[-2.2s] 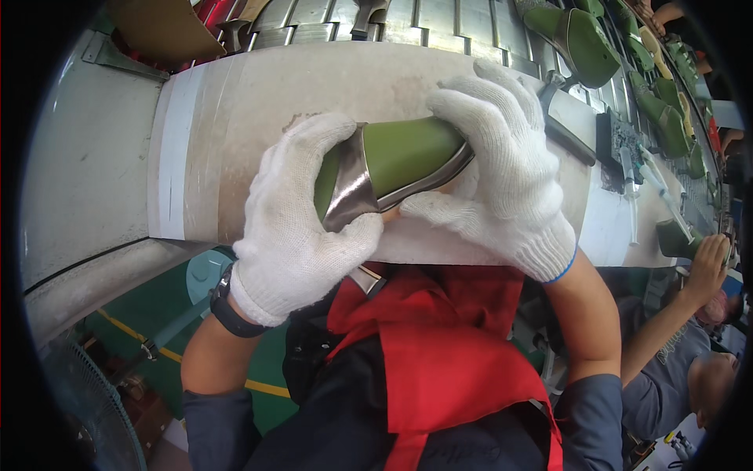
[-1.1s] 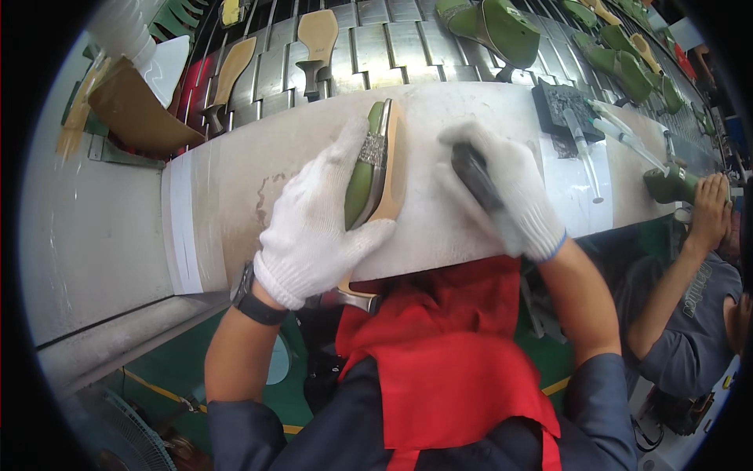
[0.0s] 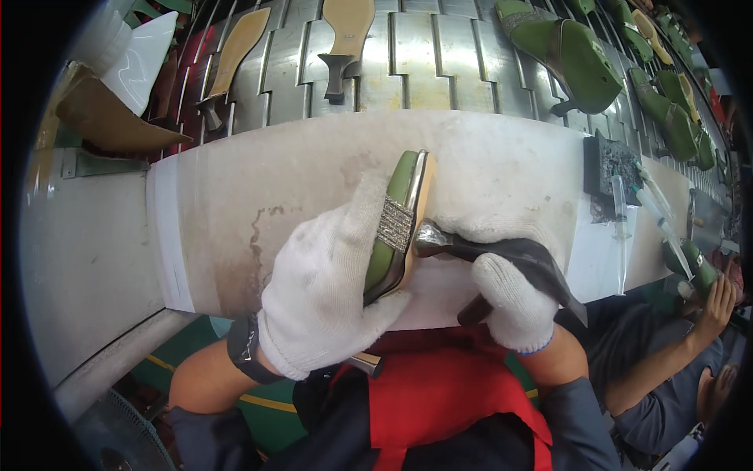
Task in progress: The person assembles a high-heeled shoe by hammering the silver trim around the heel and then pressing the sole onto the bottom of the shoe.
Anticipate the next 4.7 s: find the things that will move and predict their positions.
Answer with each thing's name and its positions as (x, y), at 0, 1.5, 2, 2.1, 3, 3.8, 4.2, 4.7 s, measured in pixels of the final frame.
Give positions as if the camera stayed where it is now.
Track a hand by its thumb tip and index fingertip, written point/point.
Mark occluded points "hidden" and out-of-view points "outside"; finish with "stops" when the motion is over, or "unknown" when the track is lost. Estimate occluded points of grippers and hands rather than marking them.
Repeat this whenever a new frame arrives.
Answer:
assembled silver high-heeled shoe on green last: (392, 241) (383, 256) (344, 267) (342, 266) (341, 264) (327, 213) (297, 368) (356, 386)
dark metal cobbler's hammer: (506, 257) (438, 343) (400, 376) (396, 372) (430, 347) (508, 171) (497, 319) outside
left hand: (389, 282)/(378, 168) (379, 282)/(367, 171) (340, 274)/(340, 203) (343, 275)/(342, 205) (357, 292)/(339, 189) (364, 253)/(313, 155) (368, 373)/(289, 315) (409, 371)/(365, 371)
right hand: (458, 267)/(451, 228) (406, 322)/(422, 297) (379, 334)/(370, 322) (371, 336)/(362, 320) (391, 341)/(379, 315) (464, 139)/(449, 131) (445, 290)/(443, 253) outside/(501, 432)

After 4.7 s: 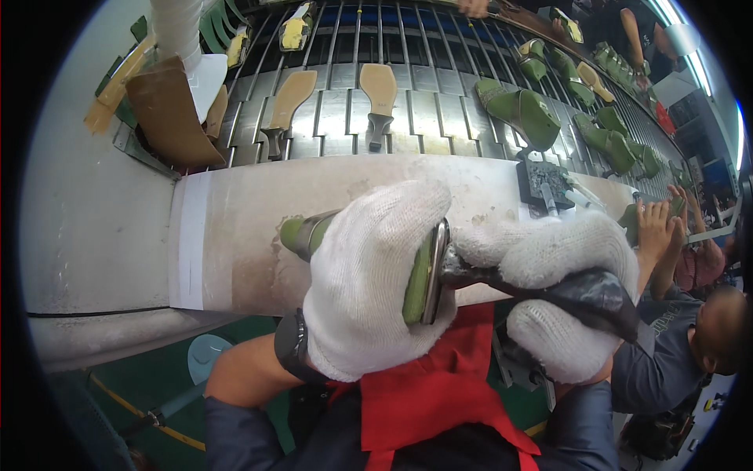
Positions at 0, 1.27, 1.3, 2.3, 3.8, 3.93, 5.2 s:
assembled silver high-heeled shoe on green last: (412, 268) (316, 254) (316, 251) (320, 258) (318, 258) (318, 259) (260, 260)
dark metal cobbler's hammer: (553, 292) (436, 269) (435, 267) (444, 296) (373, 165) (376, 172) (399, 216)
left hand: (438, 282)/(437, 193) (367, 301)/(347, 278) (364, 299)/(347, 278) (359, 305)/(351, 288) (364, 303)/(357, 295) (361, 301)/(351, 287) (249, 309)/(214, 247)
right hand: (483, 338)/(509, 253) (392, 292)/(378, 263) (390, 296)/(375, 266) (395, 307)/(395, 281) (326, 201)/(325, 203) (329, 208)/(334, 214) (413, 219)/(398, 196)

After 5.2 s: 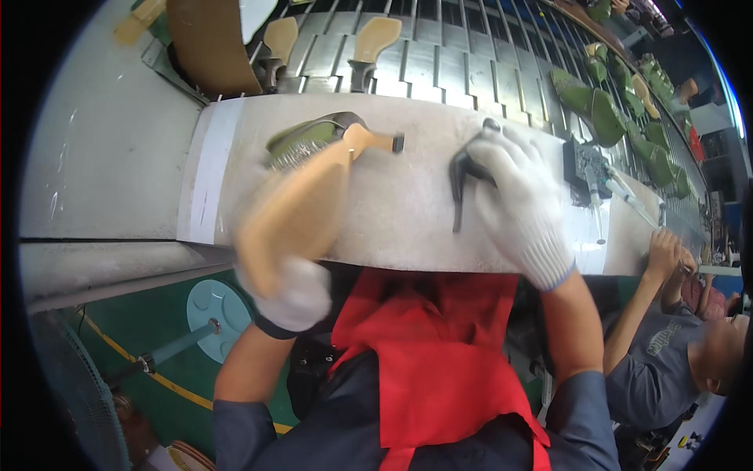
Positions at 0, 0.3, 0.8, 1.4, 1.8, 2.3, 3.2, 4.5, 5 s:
assembled silver high-heeled shoe on green last: (308, 188) (366, 221) (403, 315) (409, 326) (413, 328) (435, 346) (530, 75) stops
dark metal cobbler's hammer: (465, 171) (514, 171) stops
tan sole with silver heel: (373, 45) (373, 45) (373, 45) (373, 45) (373, 45) (373, 45) (373, 45) (483, 61) (464, 72)
left hand: (285, 248)/(250, 168) (199, 190)/(279, 183) (355, 313)/(384, 232) (368, 302)/(364, 261) (380, 280)/(374, 267) (416, 336)/(396, 282) (402, 224)/(396, 186) (428, 58)/(425, 60) outside
right hand: (483, 175)/(472, 147) (487, 243)/(419, 230) (434, 358)/(433, 354) (444, 374)/(440, 352) (448, 378)/(434, 343) (462, 379)/(449, 376) (547, 88)/(543, 77) (465, 75)/(460, 72) (436, 87)/(442, 80)

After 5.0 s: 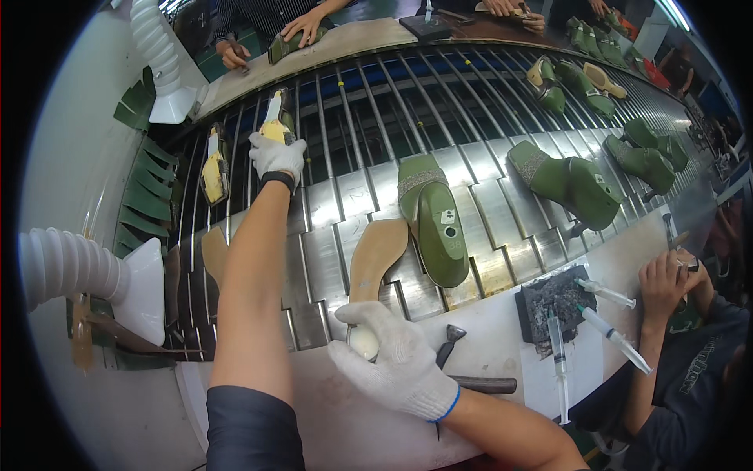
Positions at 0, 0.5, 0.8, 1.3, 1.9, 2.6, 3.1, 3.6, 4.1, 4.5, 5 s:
green last with silver upper and yellow underside: (277, 124) (219, 328) (266, 408) (259, 412) (258, 422) outside outside outside outside outside outside
tan sole with silver heel: (374, 268) (375, 257) (361, 290) (342, 349) (359, 373) outside outside outside outside outside outside
left hand: (302, 141)/(258, 136) (254, 370)/(183, 339) (273, 441)/(224, 426) (266, 436)/(219, 423) (262, 446)/(228, 429) outside/(149, 444) outside outside outside outside outside
right hand: (337, 341)/(347, 309) (345, 325)/(353, 275) (366, 371)/(351, 343) (334, 384)/(346, 386) (396, 418)/(396, 400) outside outside outside outside outside outside

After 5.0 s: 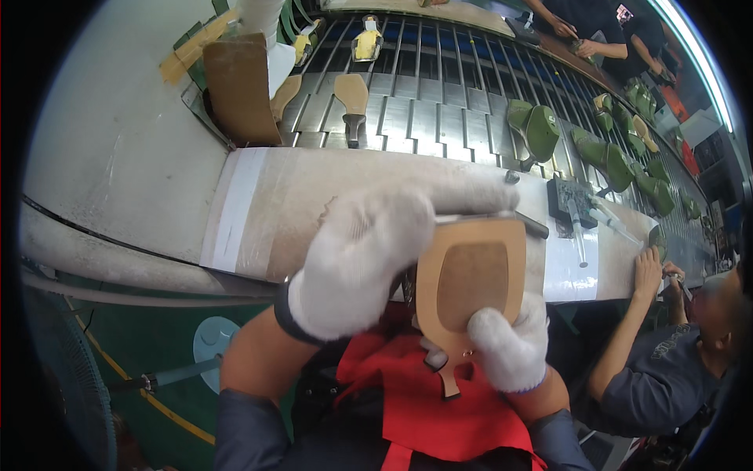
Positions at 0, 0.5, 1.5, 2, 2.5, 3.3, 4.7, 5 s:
green last with silver upper and yellow underside: (412, 277) (423, 241) (370, 285) (337, 262) (344, 257) (389, 266) (343, 242) (354, 258)
tan sole with silver heel: (468, 288) (486, 231) (359, 328) (293, 288) (327, 297) (371, 278) (348, 277) (377, 261)
left hand: (412, 167)/(486, 195) (446, 133)/(477, 119) (357, 305)/(325, 262) (314, 268)/(252, 225) (292, 235)/(276, 222) (321, 185)/(351, 197) (315, 182)/(368, 194) (381, 161)/(393, 171)
right hand: (469, 308)/(433, 303) (500, 224)/(463, 220) (367, 371)/(376, 342) (352, 331)/(367, 318) (354, 325)/(380, 318) (406, 294)/(422, 249) (358, 251)/(345, 218) (381, 218)/(393, 201)

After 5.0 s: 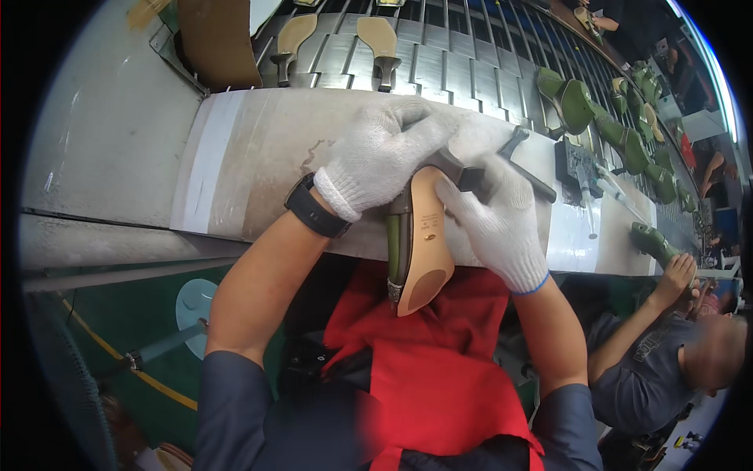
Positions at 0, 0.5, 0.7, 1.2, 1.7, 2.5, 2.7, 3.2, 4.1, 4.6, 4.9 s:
dark metal cobbler's hammer: (515, 162) (515, 162) (515, 162) (515, 162) (515, 162) (515, 162) (515, 162) (515, 162) (515, 162) (515, 162) (494, 178)
green last with silver upper and yellow underside: (400, 230) (404, 222) (404, 222) (408, 226) (403, 210) (351, 197) (346, 197) (348, 191) (347, 192) (383, 177) (403, 173)
tan sole with silver heel: (428, 233) (436, 231) (436, 230) (437, 229) (437, 222) (364, 225) (367, 226) (362, 230) (362, 256) (398, 209) (417, 191)
left hand: (443, 116)/(449, 129) (455, 119)/(460, 127) (451, 117)/(455, 125) (449, 118)/(454, 116) (427, 133)/(424, 110) (341, 249)/(315, 203) (339, 234)/(320, 170) (346, 234)/(329, 153) (344, 224)/(341, 149) (355, 225)/(352, 144) (391, 213)/(414, 124)
right hand: (435, 183)/(447, 164) (428, 176)/(432, 173) (429, 189)/(438, 178) (426, 204)/(436, 172) (409, 164)/(416, 147) (386, 215)/(361, 153) (377, 212)/(363, 161) (385, 220)/(387, 191) (383, 204)/(371, 160) (500, 165)/(508, 125) (518, 190)/(508, 150)

